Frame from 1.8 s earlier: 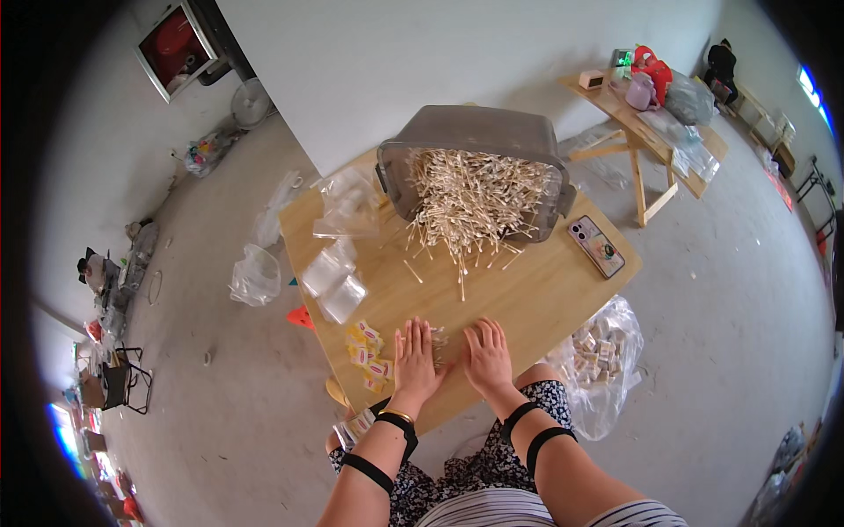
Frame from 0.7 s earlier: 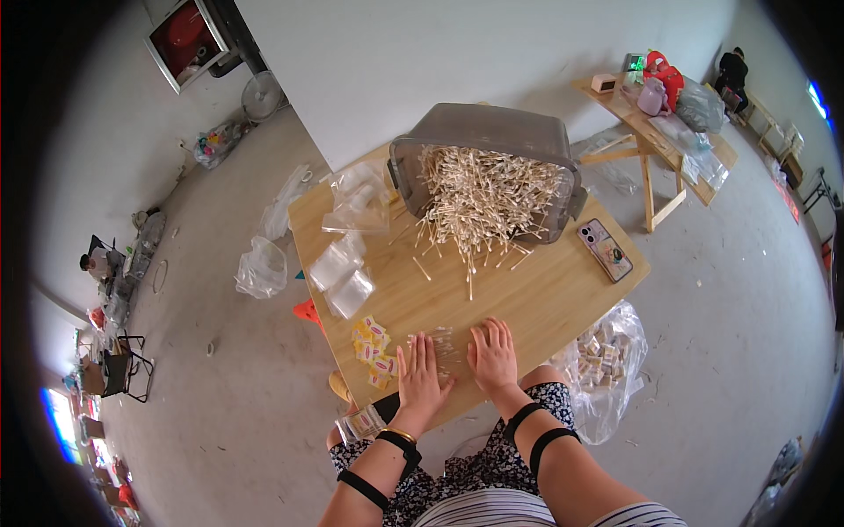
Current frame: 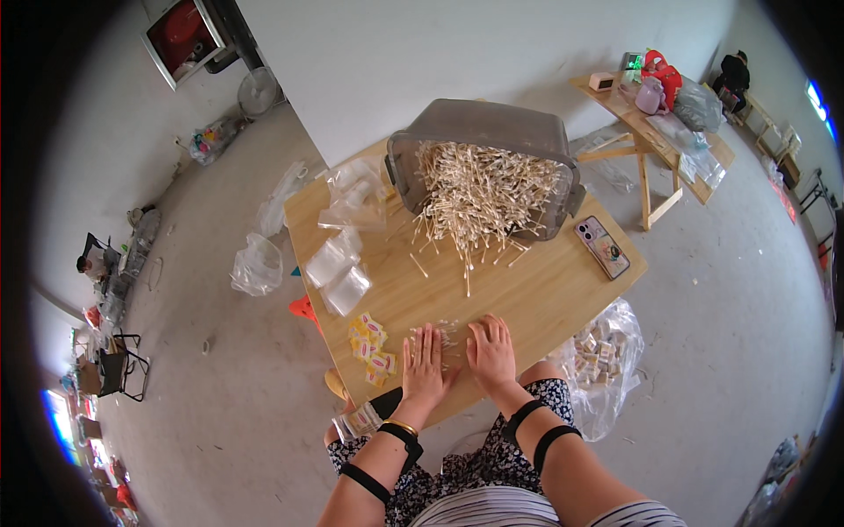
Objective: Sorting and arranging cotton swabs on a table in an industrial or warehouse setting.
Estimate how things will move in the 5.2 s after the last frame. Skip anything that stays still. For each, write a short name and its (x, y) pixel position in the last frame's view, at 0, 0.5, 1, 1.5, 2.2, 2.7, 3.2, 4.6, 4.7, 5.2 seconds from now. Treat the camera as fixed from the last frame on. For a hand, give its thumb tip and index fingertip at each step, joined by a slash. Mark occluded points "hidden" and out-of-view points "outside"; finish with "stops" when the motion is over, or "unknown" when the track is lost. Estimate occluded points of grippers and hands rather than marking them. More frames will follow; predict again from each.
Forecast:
row of cotton swabs: (444, 345) (443, 348) (442, 351) (444, 355) (436, 348) (434, 350) (433, 350) (438, 357) (439, 356) (436, 363)
left hand: (460, 367)/(434, 331) (453, 372)/(430, 333) (457, 377)/(435, 342) (460, 391)/(441, 355) (444, 369)/(411, 318) (447, 363)/(415, 333) (447, 369)/(412, 339) (452, 369)/(431, 346) (453, 368)/(432, 344) (438, 378)/(411, 348)
right hand: (471, 342)/(474, 326) (431, 332)/(425, 315) (477, 346)/(473, 330) (476, 350)/(472, 334) (471, 352)/(466, 334) (447, 346)/(444, 326) (476, 340)/(475, 315) (476, 348)/(482, 321) (476, 347)/(481, 320) (461, 377)/(467, 341)

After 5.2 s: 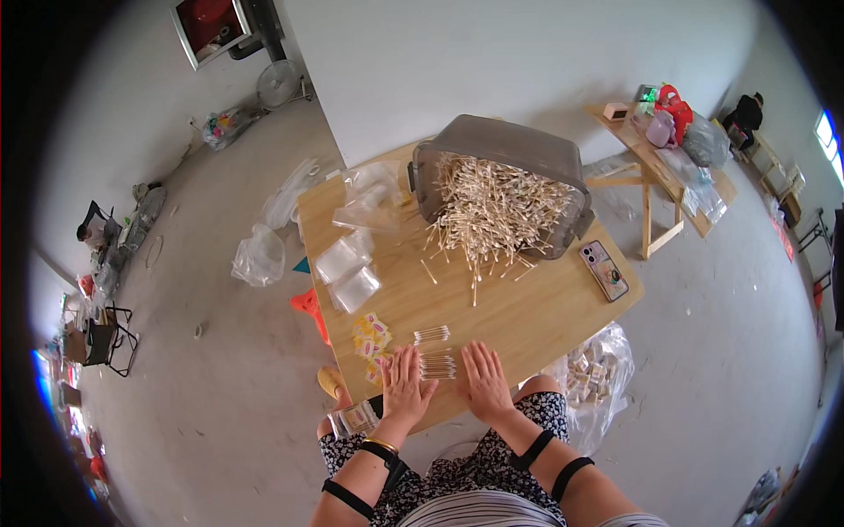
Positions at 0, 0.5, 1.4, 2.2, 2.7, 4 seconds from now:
row of cotton swabs: (437, 366) (434, 367) (441, 369) (436, 372) (439, 374) (391, 405)
small clear bag with yellow label: (353, 419) (353, 419) (353, 419) (353, 419) (353, 419) (375, 411)
left hand: (437, 381)/(413, 350) (440, 383)/(412, 354) (455, 388)/(432, 355) (448, 388)/(418, 355) (447, 392)/(429, 360) (349, 399)/(366, 409)
right hand: (460, 382)/(469, 347) (443, 384)/(447, 354) (441, 391)/(450, 348) (439, 393)/(447, 352) (435, 392)/(444, 353) (407, 414)/(393, 387)

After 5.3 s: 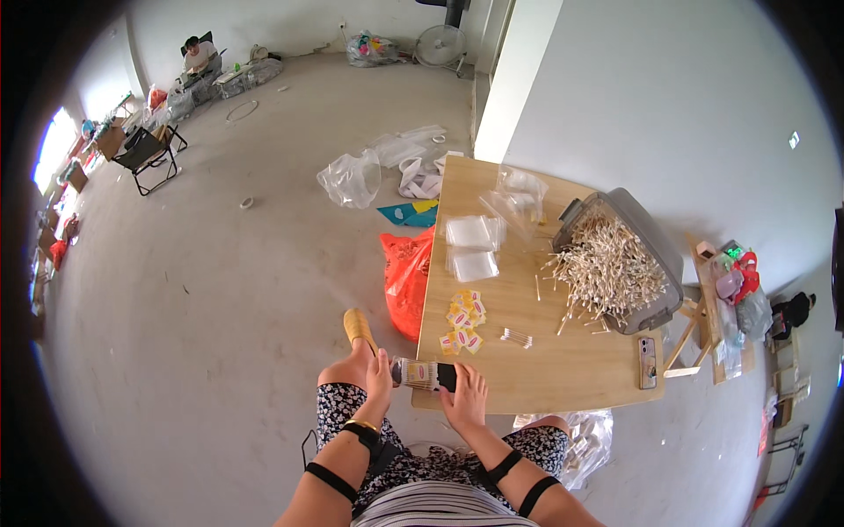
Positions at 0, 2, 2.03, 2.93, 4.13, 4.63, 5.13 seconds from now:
small clear bag with yellow label: (415, 374) (390, 398) (394, 401) (397, 420) (428, 447) hidden hidden
left hand: (387, 350)/(391, 361) (384, 414)/(395, 396) (389, 417)/(399, 399) (411, 430)/(405, 418) (432, 432)/(426, 417) (423, 426)/(412, 414) (406, 411)/(403, 404)
right hand: (438, 390)/(455, 359) (420, 390)/(424, 385) (422, 392)/(425, 387) (431, 426)/(435, 415) (457, 427)/(455, 418) (453, 406)/(454, 394) (445, 398)/(448, 387)

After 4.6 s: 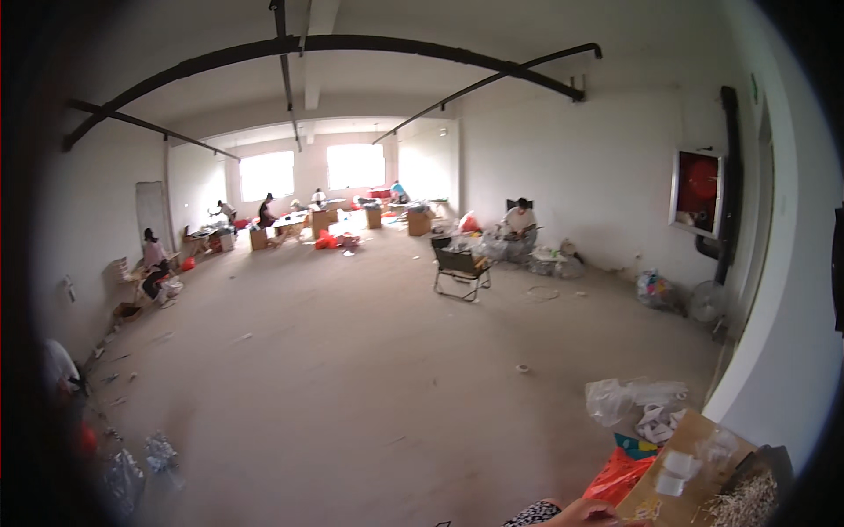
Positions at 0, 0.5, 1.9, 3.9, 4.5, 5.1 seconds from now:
left hand: (617, 524)/(612, 519) (614, 514)/(612, 512) (617, 526)/(613, 520) outside outside outside
right hand: outside (628, 524)/(630, 523) outside outside outside outside

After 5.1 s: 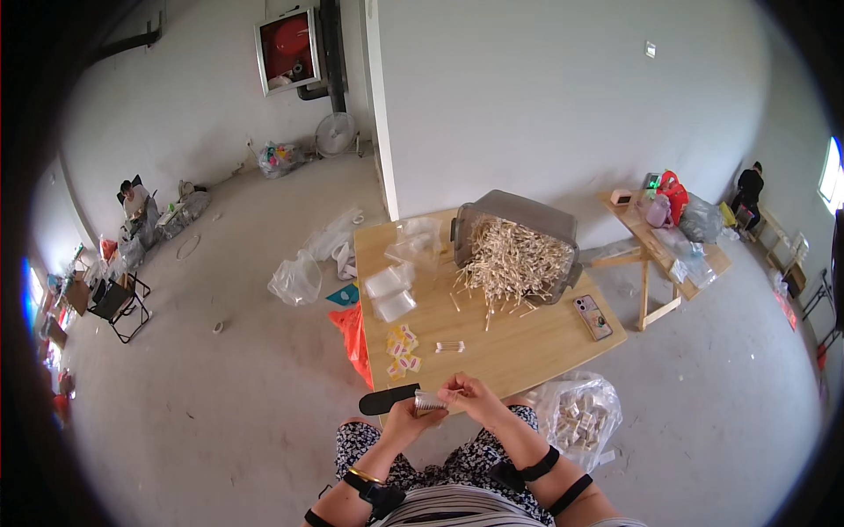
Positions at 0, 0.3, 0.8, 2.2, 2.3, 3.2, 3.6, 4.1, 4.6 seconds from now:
left hand: (444, 411)/(439, 411) (444, 418)/(440, 407) (396, 401)/(401, 391) (392, 439)/(388, 427) (388, 445)/(383, 432) (418, 366)/(407, 344) (414, 341)/(410, 322) (412, 337)/(405, 315) (428, 336)/(410, 311)
right hand: (441, 392)/(440, 394) (439, 393)/(441, 391) (442, 399)/(442, 395) (576, 458)/(578, 458) (559, 455)/(558, 456) (468, 380)/(477, 362) stops

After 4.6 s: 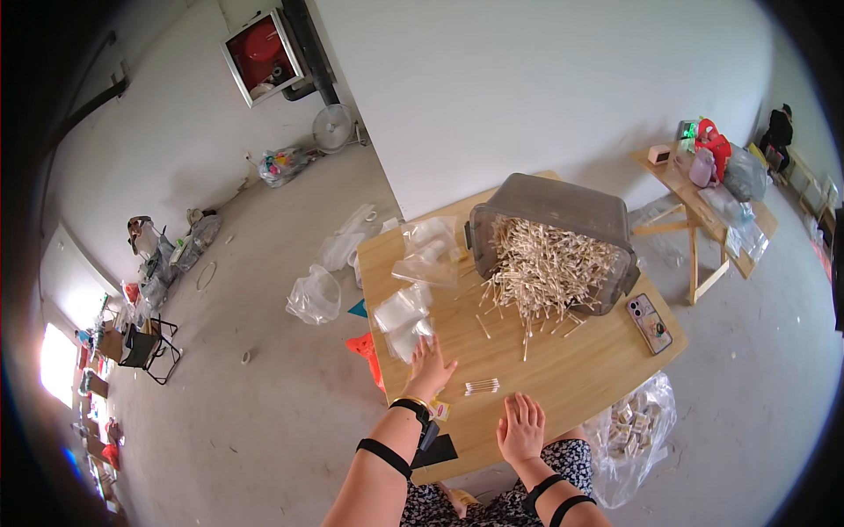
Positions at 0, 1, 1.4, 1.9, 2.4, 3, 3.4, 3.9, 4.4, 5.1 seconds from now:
small empty clear plastic bag: (407, 344) (376, 455) (381, 504) (351, 501) (388, 510) outside outside (383, 499) (372, 504) (384, 514)
left hand: (455, 363)/(432, 334) (375, 451)/(370, 444) (382, 481)/(383, 479) (393, 496)/(390, 495) (409, 511)/(368, 490) outside/(405, 502) outside/(407, 507) (403, 496)/(386, 474) (408, 500)/(390, 474) (416, 510)/(400, 486)

